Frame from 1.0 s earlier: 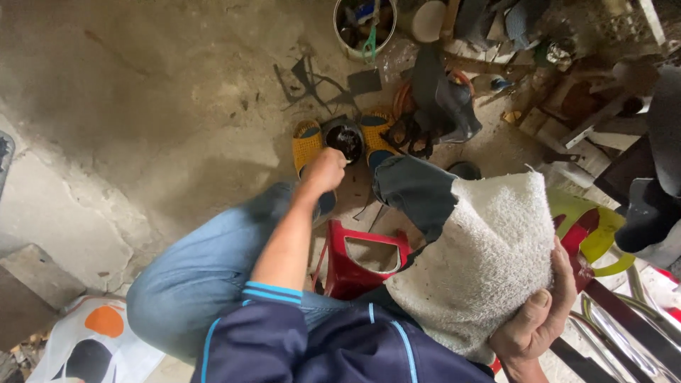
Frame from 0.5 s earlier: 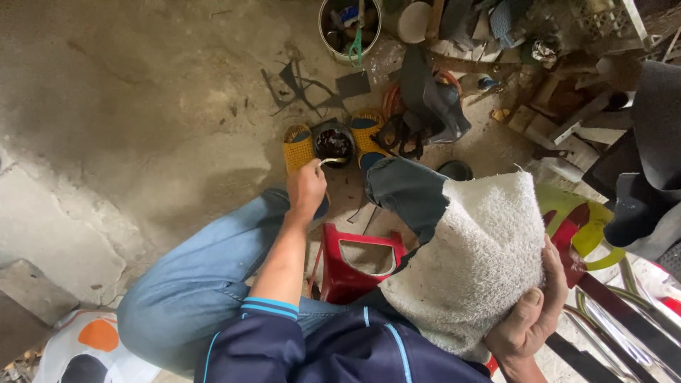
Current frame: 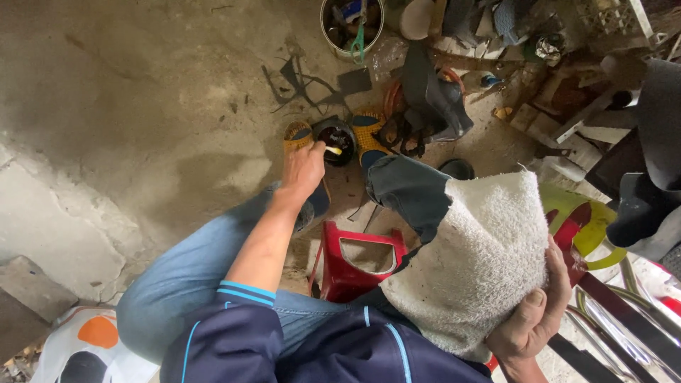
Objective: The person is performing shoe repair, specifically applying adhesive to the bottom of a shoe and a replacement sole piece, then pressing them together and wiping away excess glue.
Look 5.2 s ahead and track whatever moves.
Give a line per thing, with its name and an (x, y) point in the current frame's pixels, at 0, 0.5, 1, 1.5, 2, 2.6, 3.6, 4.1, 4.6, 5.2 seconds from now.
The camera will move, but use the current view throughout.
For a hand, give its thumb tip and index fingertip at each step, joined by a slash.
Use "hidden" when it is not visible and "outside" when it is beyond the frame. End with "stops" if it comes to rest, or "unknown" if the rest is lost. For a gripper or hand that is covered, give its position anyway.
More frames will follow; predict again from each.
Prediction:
glue toothbrush: (330, 149) (331, 160) (326, 162) (317, 163) (326, 152) (328, 154) (338, 160) (335, 151) (338, 143) (329, 146)
left hand: (314, 154)/(318, 157) (318, 162)/(320, 169) (313, 162)/(316, 160) (313, 167)/(314, 162) (317, 152)/(317, 150) (315, 152)/(315, 158) (318, 169)/(325, 175) (326, 169)/(331, 166) (329, 158)/(333, 157) (312, 161)/(320, 147)
right hand: (537, 292)/(551, 254) (537, 291)/(551, 252) (528, 297)/(533, 257) (515, 313)/(517, 268) (509, 301)/(517, 255) (510, 296)/(515, 256) (507, 294)/(514, 254) (512, 291)/(521, 253) (516, 291)/(523, 253) (520, 295)/(527, 255)

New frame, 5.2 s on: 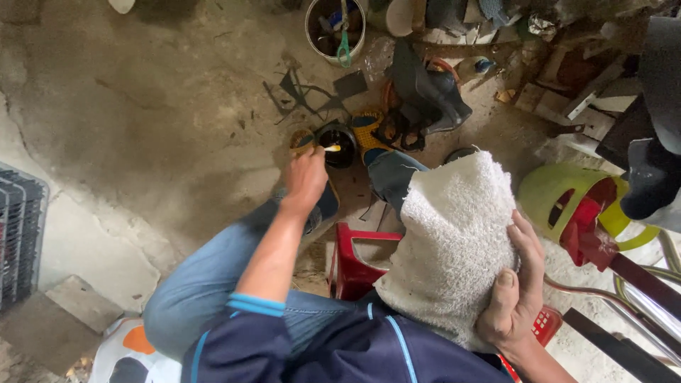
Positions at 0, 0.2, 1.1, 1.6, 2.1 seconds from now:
glue toothbrush: (329, 149) (345, 162) (308, 155) (330, 162) (262, 188)
left hand: (313, 165)/(320, 151) (330, 179)/(335, 177) (288, 155)/(294, 156) (320, 157)/(327, 161) (224, 224)/(240, 202)
right hand: (506, 275)/(512, 234) (509, 273)/(513, 233) (509, 270)/(517, 229) (503, 271)/(518, 230) (489, 281)/(508, 253)

